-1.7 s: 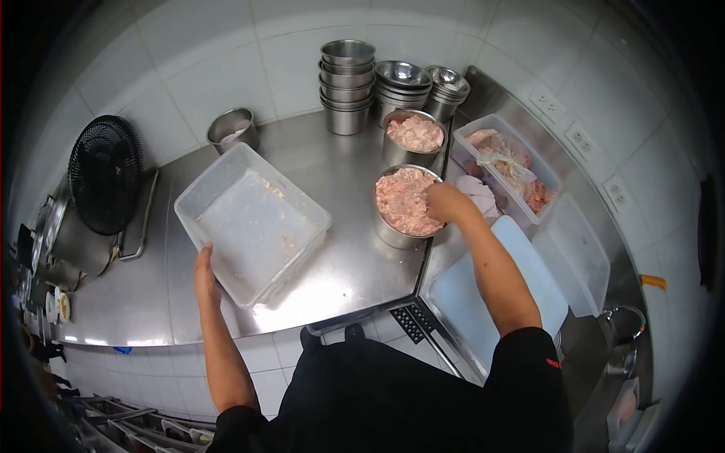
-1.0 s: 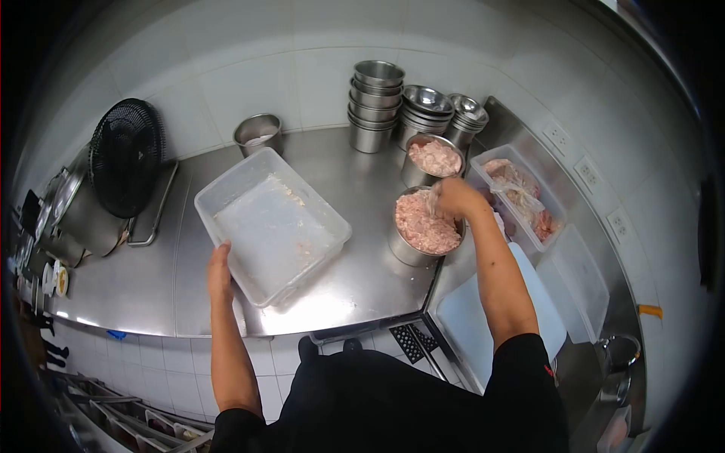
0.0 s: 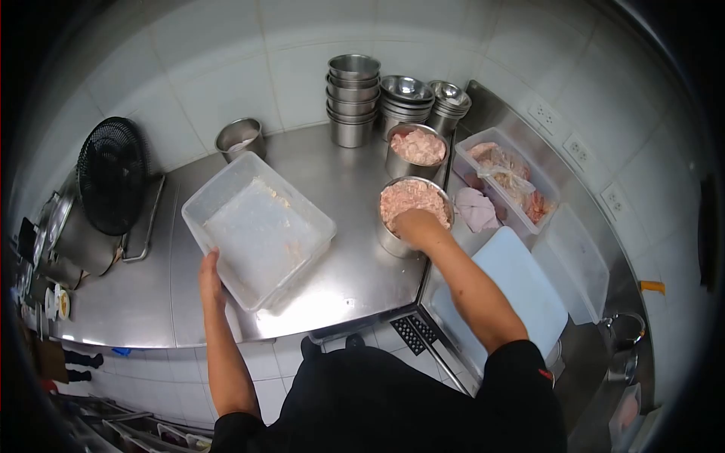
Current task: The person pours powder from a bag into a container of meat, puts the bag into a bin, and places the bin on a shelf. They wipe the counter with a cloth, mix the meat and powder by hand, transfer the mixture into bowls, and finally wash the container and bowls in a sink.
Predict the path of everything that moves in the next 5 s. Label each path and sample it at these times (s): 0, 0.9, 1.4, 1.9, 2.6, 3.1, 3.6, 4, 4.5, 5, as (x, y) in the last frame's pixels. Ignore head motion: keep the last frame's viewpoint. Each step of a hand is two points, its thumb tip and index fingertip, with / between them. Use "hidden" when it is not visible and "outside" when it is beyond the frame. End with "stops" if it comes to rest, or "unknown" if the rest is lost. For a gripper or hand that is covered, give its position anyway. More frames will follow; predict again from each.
translucent plastic container: (258, 230) (259, 231) (252, 243) (248, 247) (248, 247) (246, 250) (385, 328) (594, 432) (569, 387) (556, 378)
steel bowl of minced meat: (413, 213) (413, 213) (373, 192) (327, 169) stops
left hand: (214, 250)/(219, 248) (215, 247)/(219, 248) (206, 264)/(203, 258) (356, 272)/(357, 263) (420, 271)/(416, 269) (266, 316)/(253, 291) outside/(309, 435) outside/(585, 443) (575, 422)/(584, 406) (609, 345)/(618, 337)
right hand: (410, 235)/(403, 230) (439, 227)/(432, 221) (358, 200)/(354, 193) (418, 162)/(408, 147) (581, 335)/(584, 318) (555, 420)/(561, 407) outside outside outside outside/(570, 452)

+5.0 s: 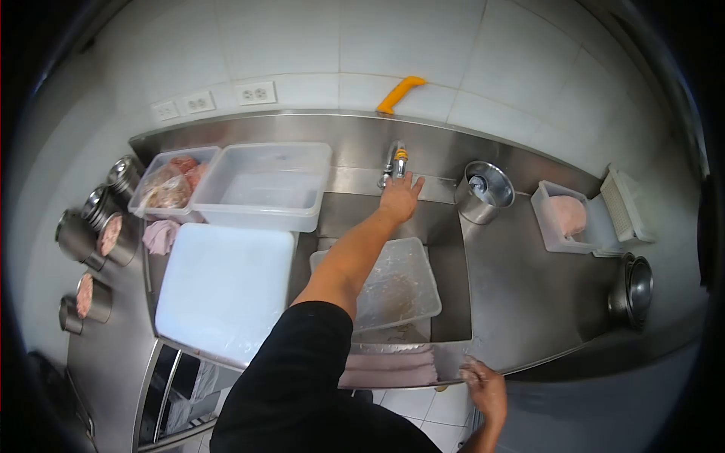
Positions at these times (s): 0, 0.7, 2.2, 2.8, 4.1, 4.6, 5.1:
translucent plastic container: (383, 284) (383, 284) (383, 284) (383, 284) (385, 274) (406, 245) (370, 270)
left hand: (411, 200)/(417, 181) (389, 201)/(400, 205) (364, 225)/(378, 227) (373, 208)/(370, 205) (324, 293)/(319, 300) (344, 279)/(345, 276) (315, 266)/(306, 266)
right hand: (464, 375)/(467, 360) (390, 221)/(387, 215) (372, 231)/(372, 227) (373, 233)/(370, 237) (435, 235)/(436, 234) (455, 228)/(459, 210) (429, 274)/(430, 268)

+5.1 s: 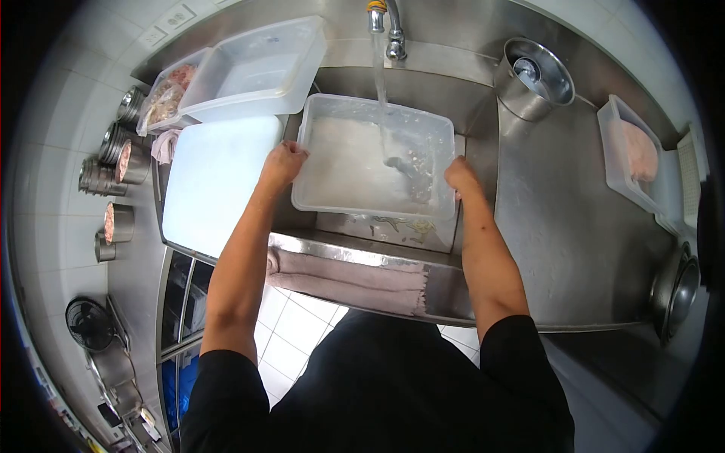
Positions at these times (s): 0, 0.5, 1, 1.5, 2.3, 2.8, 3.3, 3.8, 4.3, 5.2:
translucent plastic container: (375, 157) (400, 159) (428, 144) (410, 150) (375, 155) stops
steel pot with blue sponge: (532, 79) (532, 79) (532, 79) (532, 79) (532, 79) (533, 87) (422, 124) (387, 133) (385, 135) (330, 118)
left hand: (303, 153)/(297, 152) (322, 176)/(324, 179) (389, 181)/(396, 187) (350, 170)/(353, 170) (368, 95)/(391, 98) (398, 90)/(398, 104) (388, 116)/(405, 129) (352, 140)/(350, 141) (351, 128)/(342, 127) (332, 123)/(300, 96)
right hand: (455, 170)/(459, 163) (471, 140)/(478, 134) (489, 178)/(501, 156) (476, 179)/(488, 167) (373, 101)/(374, 103) (529, 117)/(529, 107) (438, 168)/(438, 167) (373, 150)/(379, 104) (360, 147)/(371, 120) (307, 130)/(315, 99)

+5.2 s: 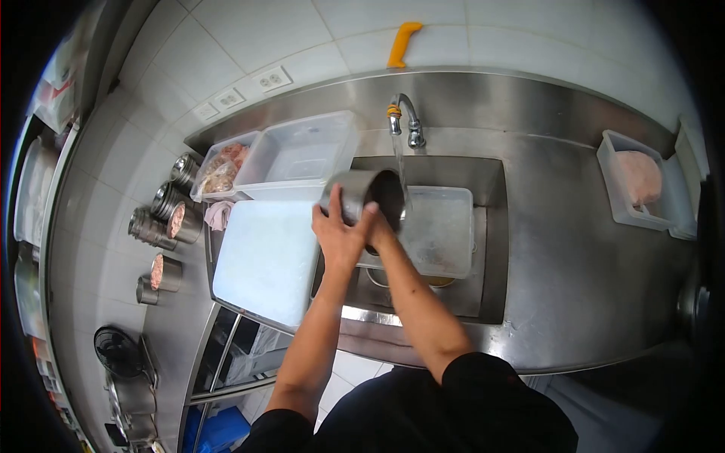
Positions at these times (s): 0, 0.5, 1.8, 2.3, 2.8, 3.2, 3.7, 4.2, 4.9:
steel pot with blue sponge: (366, 204) (414, 226) (418, 232) stops
left hand: (368, 210)/(342, 188) (388, 218)/(384, 225) (300, 291)/(282, 278) (300, 292)/(282, 278) (299, 296)/(282, 282) (301, 299)/(279, 285) unknown
right hand: (348, 214)/(354, 188) (429, 257)/(427, 252) (430, 296)/(444, 292) (441, 299)/(451, 291) (421, 315)/(439, 307) (433, 305)/(446, 292) (432, 305)/(445, 295) (435, 302)/(443, 295) (426, 309)/(446, 310)

